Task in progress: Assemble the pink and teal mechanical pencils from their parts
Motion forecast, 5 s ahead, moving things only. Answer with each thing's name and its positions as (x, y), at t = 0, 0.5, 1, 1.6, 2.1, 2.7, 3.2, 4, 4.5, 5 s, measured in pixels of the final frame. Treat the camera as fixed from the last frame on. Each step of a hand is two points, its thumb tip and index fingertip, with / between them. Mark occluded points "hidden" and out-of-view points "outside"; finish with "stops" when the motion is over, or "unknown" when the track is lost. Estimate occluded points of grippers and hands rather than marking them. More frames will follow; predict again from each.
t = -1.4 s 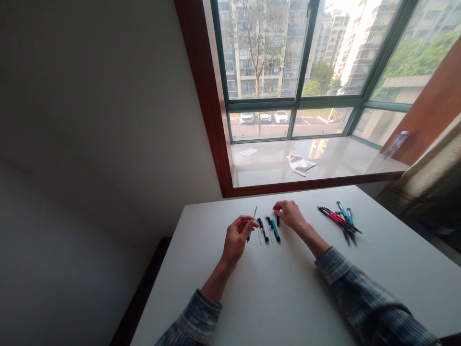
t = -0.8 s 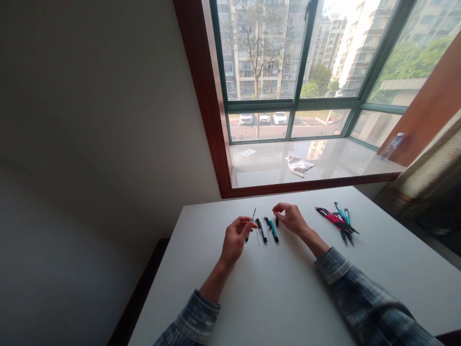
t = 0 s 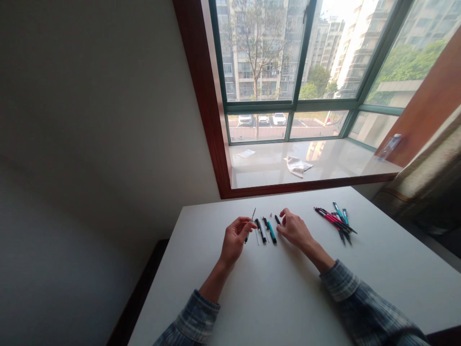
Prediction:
thin pencil refill tube: (253, 217) (254, 220) (255, 220) (254, 220) (256, 221) (255, 221) (255, 221) (261, 225) (273, 214) (275, 223)
left hand: (253, 222)/(252, 222) (255, 224)/(254, 224) (256, 225)/(254, 224) (254, 225)/(253, 225) (256, 226)/(255, 225) (255, 225)/(254, 224) (255, 225)/(254, 225) (261, 230)/(261, 230) (258, 228)/(258, 228) (256, 228)/(256, 232)
right hand: (280, 225)/(280, 218) (281, 223)/(280, 217) (276, 222)/(270, 216) (282, 218)/(279, 216) (277, 221)/(271, 217) (286, 218)/(284, 221) (284, 221)/(283, 223) (261, 231)/(260, 230) (273, 216)/(271, 214) (259, 242)/(262, 240)

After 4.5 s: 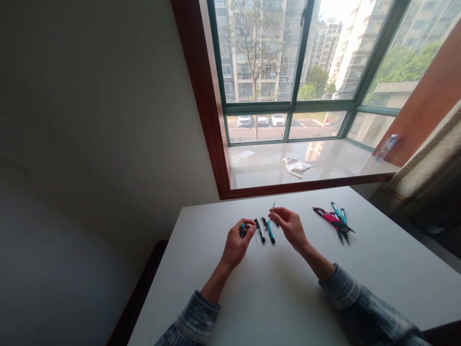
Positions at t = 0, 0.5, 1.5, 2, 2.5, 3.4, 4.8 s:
thin pencil refill tube: (272, 212) (273, 221) (275, 236) stops
teal pencil barrel with black end: (243, 230) (237, 230) (234, 229) (235, 229) (246, 236) (241, 233) (269, 225)
left hand: (256, 226)/(256, 227) (255, 225)/(255, 230) (252, 223)/(251, 228) (252, 224)/(253, 228) (264, 235)/(263, 245) (245, 219)/(251, 218) (263, 233)/(260, 231)
right hand: (271, 214)/(270, 212) (258, 240)/(261, 238) (275, 232)/(274, 233) (275, 231)/(274, 233) (262, 244)/(258, 232) (275, 224)/(269, 221) (279, 219)/(277, 217)

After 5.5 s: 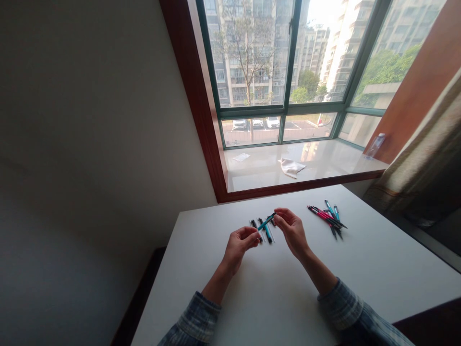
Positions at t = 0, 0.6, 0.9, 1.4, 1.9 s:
teal pencil barrel with black end: (267, 221) (286, 224) (285, 225) (280, 227) (276, 229)
right hand: (274, 216)/(274, 212) (290, 238)/(280, 240) (286, 232)/(283, 229) (284, 236)/(278, 231) (283, 238)/(275, 233)

